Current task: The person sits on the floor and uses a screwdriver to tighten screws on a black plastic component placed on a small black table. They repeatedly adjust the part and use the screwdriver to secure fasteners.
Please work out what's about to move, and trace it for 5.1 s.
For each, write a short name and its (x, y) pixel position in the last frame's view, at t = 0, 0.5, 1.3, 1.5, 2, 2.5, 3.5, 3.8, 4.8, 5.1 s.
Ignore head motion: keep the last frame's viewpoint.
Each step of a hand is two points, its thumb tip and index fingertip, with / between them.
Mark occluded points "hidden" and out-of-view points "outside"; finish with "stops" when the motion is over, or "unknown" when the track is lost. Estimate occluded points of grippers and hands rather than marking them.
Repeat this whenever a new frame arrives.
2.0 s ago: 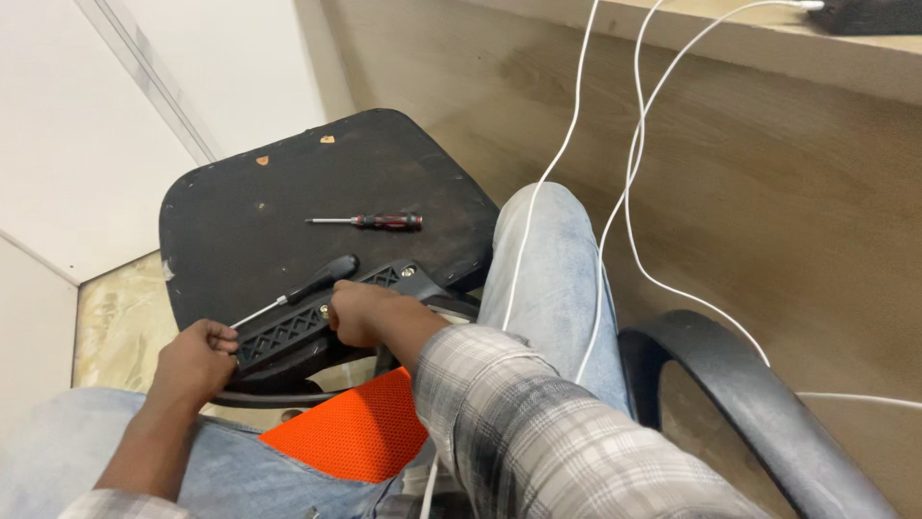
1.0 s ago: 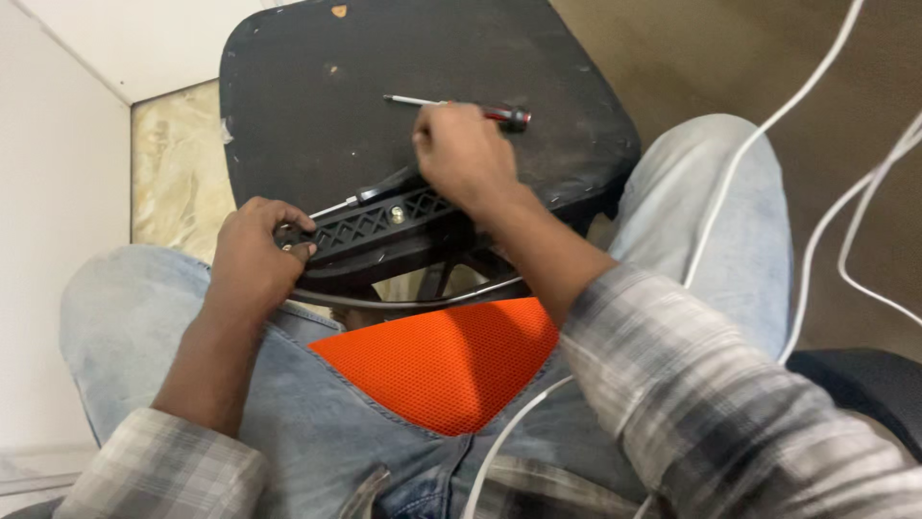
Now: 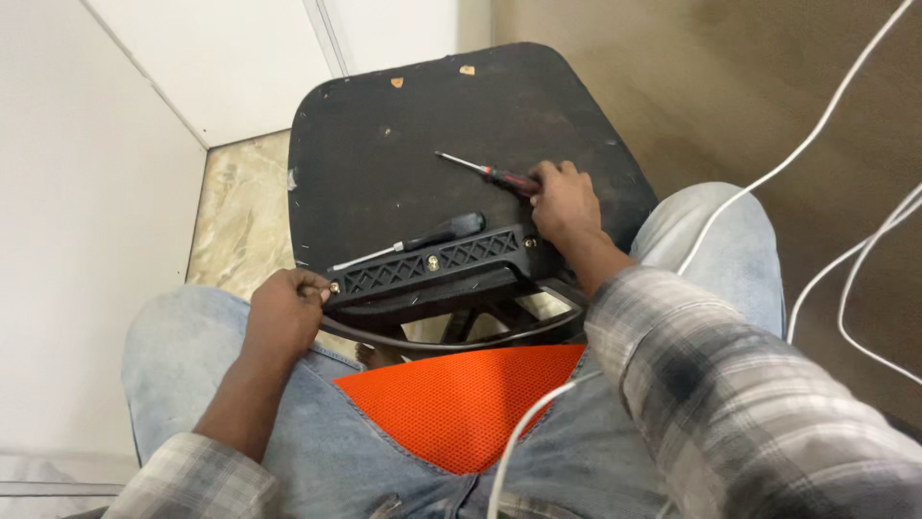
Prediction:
red and black screwdriver: (498, 176) (474, 173) (334, 247) hidden hidden hidden hidden hidden hidden hidden
black plastic armrest: (435, 283) (437, 275) (477, 264) (485, 259) (483, 260) (469, 270) (464, 272) stops
left hand: (329, 289)/(329, 285) (340, 281)/(335, 274) (333, 288)/(336, 268) (335, 287)/(335, 272) (341, 281)/(335, 266) (332, 271)/(331, 266) (341, 269)/(332, 252) stops
right hand: (537, 197)/(541, 168) (483, 135)/(473, 102) (332, 215)/(311, 176) (320, 227)/(276, 169) (282, 210)/(289, 189) (274, 228)/(280, 203) (266, 238)/(204, 203) (257, 224)/(197, 190) (272, 229)/(203, 186) (267, 221)/(192, 172)

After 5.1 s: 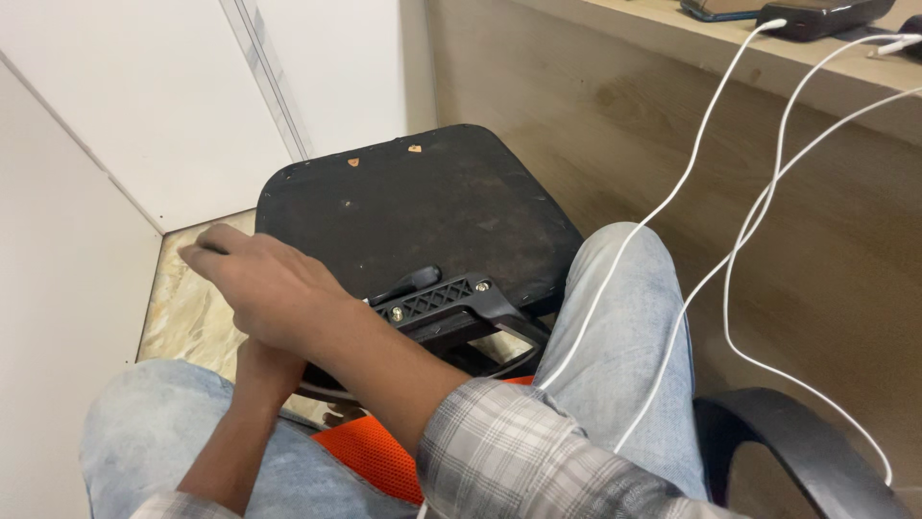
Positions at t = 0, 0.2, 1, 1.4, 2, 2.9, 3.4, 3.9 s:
left hand: (311, 327)/(303, 322) (282, 300)/(262, 284) (264, 298)/(259, 263) (266, 297)/(261, 273) (255, 295)/(249, 260) (250, 299)/(253, 275) (264, 312)/(271, 279) (263, 306)/(264, 281)
right hand: (245, 287)/(182, 252) (218, 291)/(226, 264) (245, 289)/(226, 262) (243, 293)/(216, 268) (264, 283)/(209, 255) (259, 291)/(217, 265) (249, 306)/(217, 277) (250, 291)/(232, 267)

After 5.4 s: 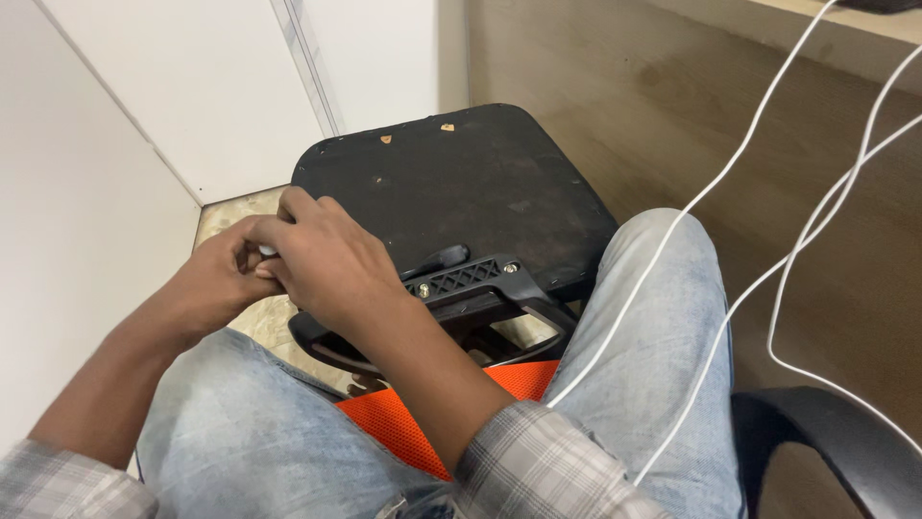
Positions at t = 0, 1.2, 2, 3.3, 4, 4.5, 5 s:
black plastic armrest: (436, 307) (436, 307) (436, 307) (425, 312) (431, 310) (460, 281) (440, 290)
left hand: (289, 281)/(296, 236) (294, 288)/(303, 245) (295, 276)/(305, 247) (331, 306)/(324, 271) (326, 304)/(309, 301) (325, 315)/(315, 308) (323, 309)/(312, 296)
right hand: (274, 278)/(260, 245) (292, 281)/(273, 249) (289, 279)/(279, 239) (282, 272)/(246, 236) (282, 264)/(275, 242) (311, 265)/(302, 250) (238, 274)/(235, 250)

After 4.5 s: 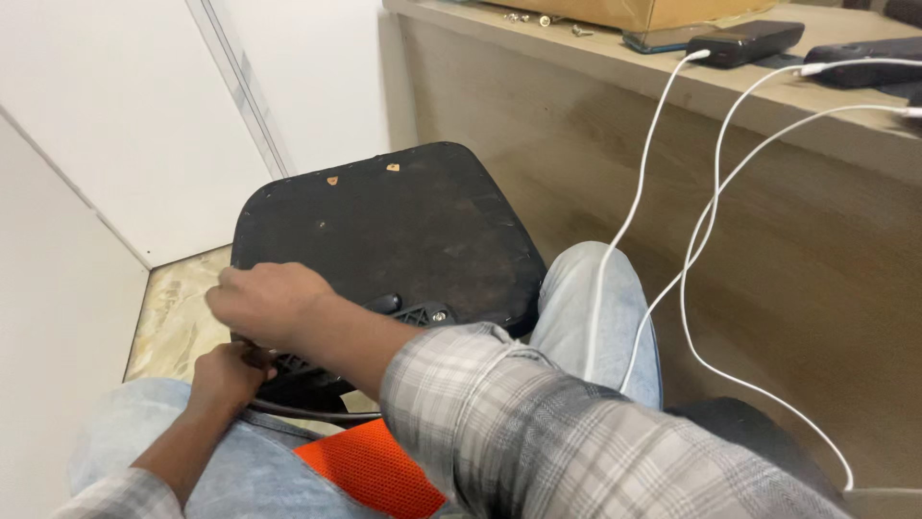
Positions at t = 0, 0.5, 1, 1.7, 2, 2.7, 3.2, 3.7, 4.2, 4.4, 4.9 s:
black plastic armrest: (411, 319) (391, 330) (380, 337) (348, 353) (380, 334) (402, 342) (422, 345) (410, 345) (421, 346) stops
black chair seat: (386, 238) (391, 241) (393, 247) (386, 257) (388, 258) (390, 234) (388, 241) stops
left hand: (278, 366)/(268, 360) (275, 360)/(264, 348) (265, 346)/(253, 326) (215, 333)/(216, 317) (249, 338)/(236, 322) (307, 375)/(290, 360) (322, 388)/(306, 361) (304, 371)/(304, 347) (309, 371)/(310, 339) (309, 366)/(310, 334) (319, 369)/(322, 339)
right hand: (248, 320)/(239, 306) (173, 336)/(171, 312) (190, 356)/(172, 334) (179, 365)/(164, 322) (177, 344)/(154, 324) (228, 313)/(168, 301) (221, 352)/(219, 317) (245, 345)/(218, 303) (273, 358)/(261, 329) (282, 366)/(276, 347) (278, 366)/(278, 321)

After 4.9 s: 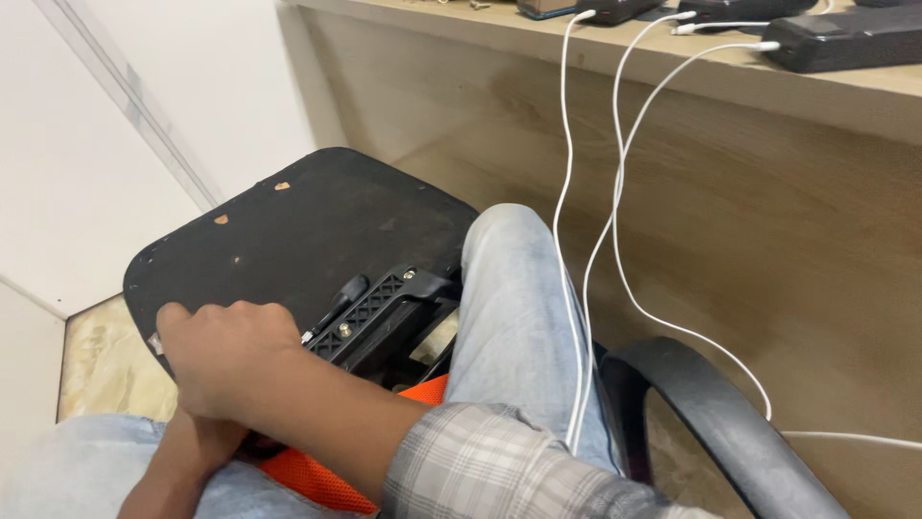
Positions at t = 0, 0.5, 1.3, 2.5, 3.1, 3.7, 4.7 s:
red and black screwdriver: hidden hidden (197, 390) (223, 359) hidden hidden hidden
left hand: (263, 388)/(261, 357) (261, 395)/(263, 362) (238, 409)/(224, 372) (234, 361)/(241, 359) (234, 376)/(241, 363) (229, 384)/(237, 382) (251, 372)/(244, 352)
right hand: (196, 391)/(191, 347) (175, 393)/(135, 362) (213, 408)/(185, 347) (81, 284)/(158, 324) (146, 256)/(164, 323) (143, 266)/(156, 316) (107, 282)/(122, 324)

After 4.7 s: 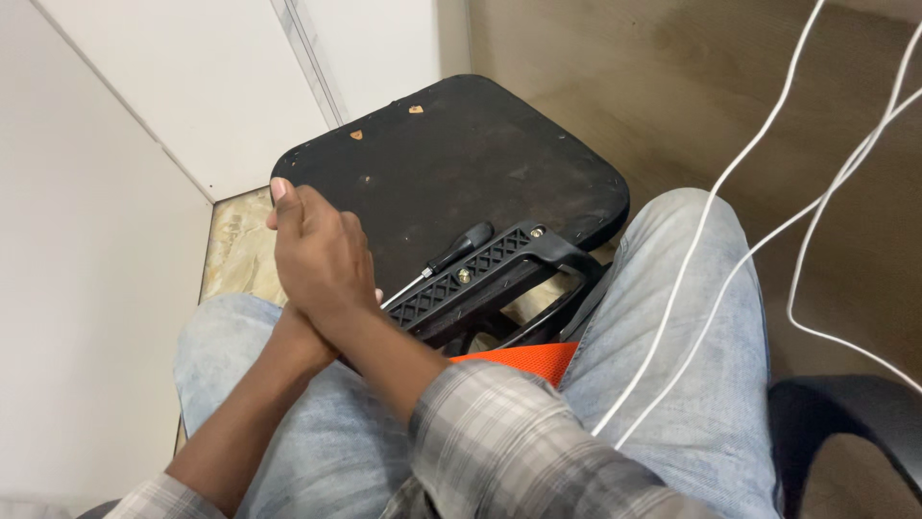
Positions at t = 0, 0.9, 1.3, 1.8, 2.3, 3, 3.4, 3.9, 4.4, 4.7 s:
left hand: (374, 306)/(367, 284) (360, 312)/(361, 300) (388, 306)/(384, 300) (373, 322)/(378, 317) (382, 317)/(383, 312) (376, 300)/(388, 300) (367, 286)/(379, 285) (368, 289)/(373, 278) (359, 293)/(361, 283) (350, 282)/(364, 275)
right hand: (278, 188)/(278, 233) (261, 205)/(266, 243) (283, 192)/(286, 244) (245, 190)/(257, 258) (243, 216)/(257, 273) (248, 199)/(265, 260) (250, 218)/(266, 269) (254, 213)/(269, 269) (262, 198)/(263, 261) (295, 186)/(286, 237)

